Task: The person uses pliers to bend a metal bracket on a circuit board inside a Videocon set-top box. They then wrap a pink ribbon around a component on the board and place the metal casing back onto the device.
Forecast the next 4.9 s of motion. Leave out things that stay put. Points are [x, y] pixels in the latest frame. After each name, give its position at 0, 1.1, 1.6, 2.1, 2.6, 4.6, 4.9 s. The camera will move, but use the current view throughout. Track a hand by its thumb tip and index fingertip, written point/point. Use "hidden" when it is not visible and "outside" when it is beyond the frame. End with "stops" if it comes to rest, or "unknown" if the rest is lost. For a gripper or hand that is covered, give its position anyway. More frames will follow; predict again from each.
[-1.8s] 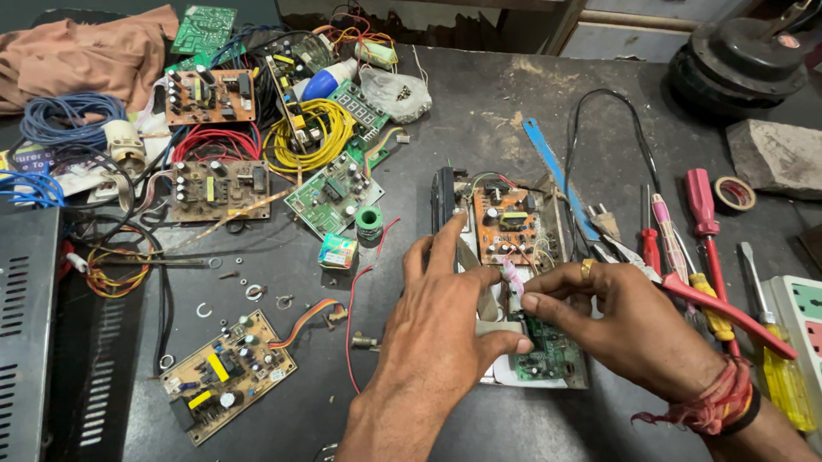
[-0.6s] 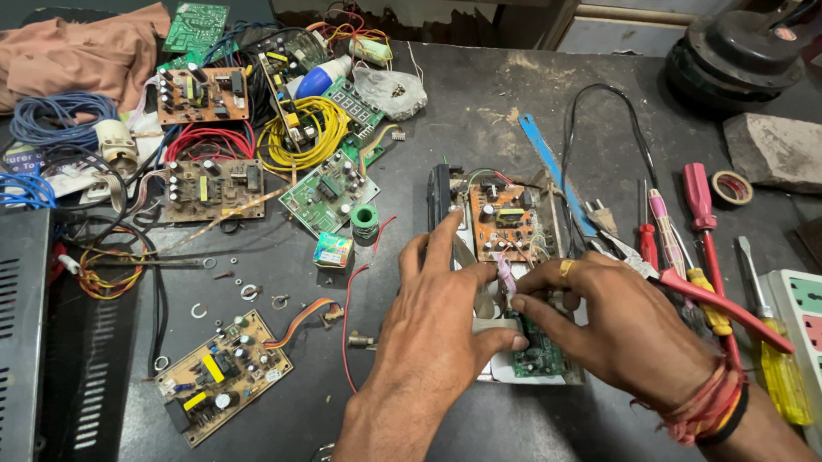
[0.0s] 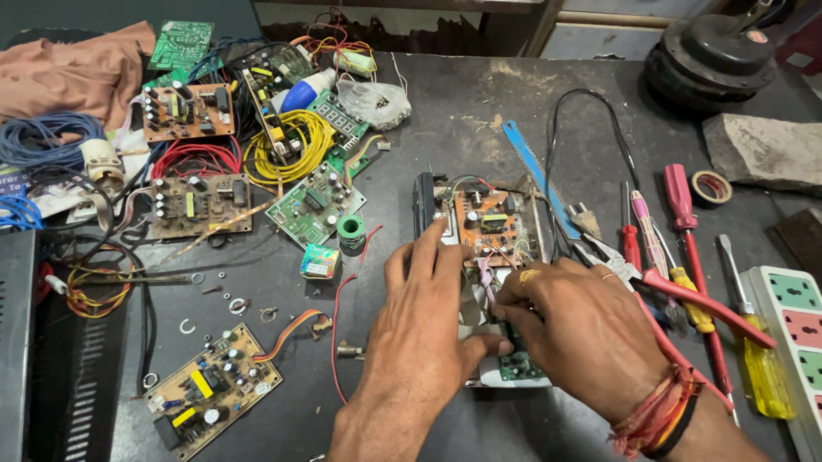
silver Videocon metal cover: [15, 346] [15, 346] [15, 346] [15, 346] [15, 346] outside [379, 153]
left hand: [496, 355]/[465, 243] [493, 350]/[475, 259] [501, 345]/[465, 228] [487, 326]/[419, 210] [487, 322]/[415, 211] [32, 185]/outside [437, 178]/[360, 181]
right hand: [506, 312]/[510, 305] [505, 313]/[500, 300] [510, 296]/[506, 282] [529, 272]/[538, 229] [514, 283]/[503, 231] [537, 260]/[553, 226] [548, 266]/[543, 225]

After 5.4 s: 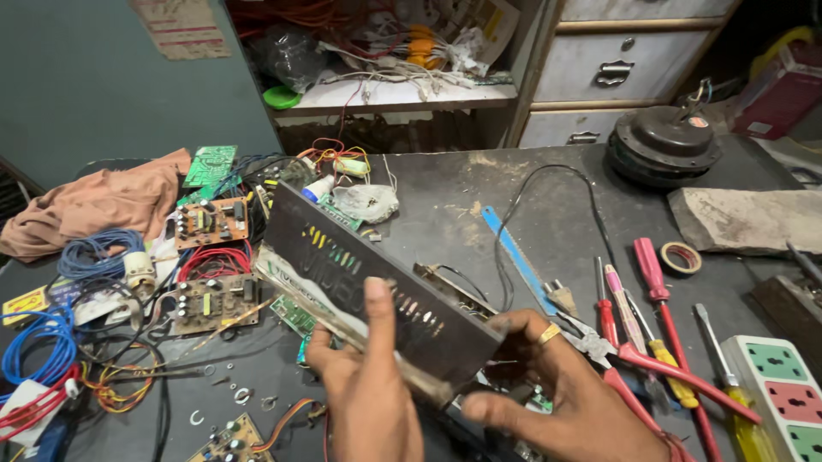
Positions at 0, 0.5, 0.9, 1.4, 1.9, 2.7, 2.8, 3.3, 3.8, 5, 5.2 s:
open set-top box chassis with circuit boards: [482, 372] [482, 372] [481, 373] [507, 364] [504, 406] stops
silver Videocon metal cover: [379, 293] [472, 280] [594, 207] [539, 266] [509, 343] [505, 349] [498, 347] [490, 324] [500, 337] [511, 311] [500, 317]
left hand: [370, 299]/[342, 308] [316, 284]/[359, 269] [455, 438]/[391, 305] [477, 416]/[410, 373] [377, 312]/[397, 321] [405, 319]/[405, 315] [402, 315]/[404, 317] [382, 305]/[392, 314] [400, 312]/[404, 321] [414, 343]/[387, 292] [406, 352]/[384, 299]
right hand: [476, 407]/[483, 341] [598, 309]/[575, 274] [705, 290]/[626, 263] [672, 291]/[618, 269] [628, 300]/[588, 304] [597, 332]/[608, 328] [598, 334]/[607, 331] [557, 361]/[565, 277] [485, 400]/[483, 378] [613, 342]/[636, 299] [607, 342]/[632, 310]

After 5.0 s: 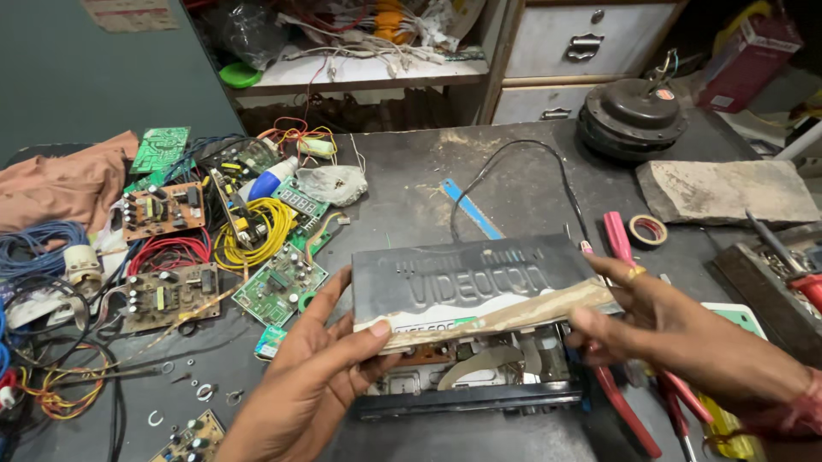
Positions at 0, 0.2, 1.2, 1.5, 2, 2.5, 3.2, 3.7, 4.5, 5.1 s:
open set-top box chassis with circuit boards: [469, 372] [469, 372] [469, 372] [469, 372] [469, 372] [469, 372] [469, 372] [469, 372] [451, 396] [460, 397]
silver Videocon metal cover: [478, 290] [467, 297] [468, 326] [467, 330] [460, 330] [458, 336] [459, 341] stops
left hand: [378, 328]/[352, 277] [370, 337]/[348, 285] [383, 363]/[348, 326] [384, 368]/[344, 329] [383, 366]/[345, 332] [383, 371]/[338, 336] [384, 380]/[344, 336] [384, 386]/[344, 297] [393, 443]/[362, 289] [401, 382]/[335, 309]
right hand: [578, 315]/[600, 272] [572, 316]/[596, 283] [551, 365]/[562, 307] [547, 369]/[571, 315] [535, 367]/[563, 317] [532, 374]/[560, 334] [529, 397]/[545, 282] [527, 427]/[528, 282] [531, 421]/[528, 282] [527, 366]/[551, 285]

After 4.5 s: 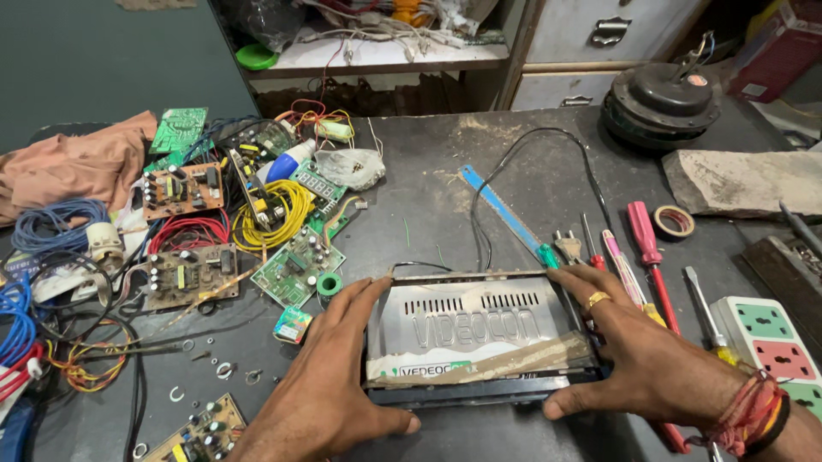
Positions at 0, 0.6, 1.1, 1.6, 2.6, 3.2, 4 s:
open set-top box chassis with circuit boards: [480, 382] [485, 384] [485, 384] [485, 384] [485, 384] [485, 384] [465, 330]
silver Videocon metal cover: [478, 330] [475, 328] [475, 327] [474, 329] [493, 303] [243, 229] [146, 290]
left hand: [412, 427]/[383, 272] [421, 366]/[354, 292] [392, 320]/[370, 280] [395, 318]/[368, 282] [387, 287]/[362, 259] [138, 280]/[184, 276] [308, 278]/[297, 263]
right hand: [552, 412]/[553, 271] [550, 357]/[575, 276] [553, 315]/[574, 290] [554, 325]/[572, 290] [578, 275]/[592, 264] [533, 302]/[527, 281] [440, 386]/[441, 373]

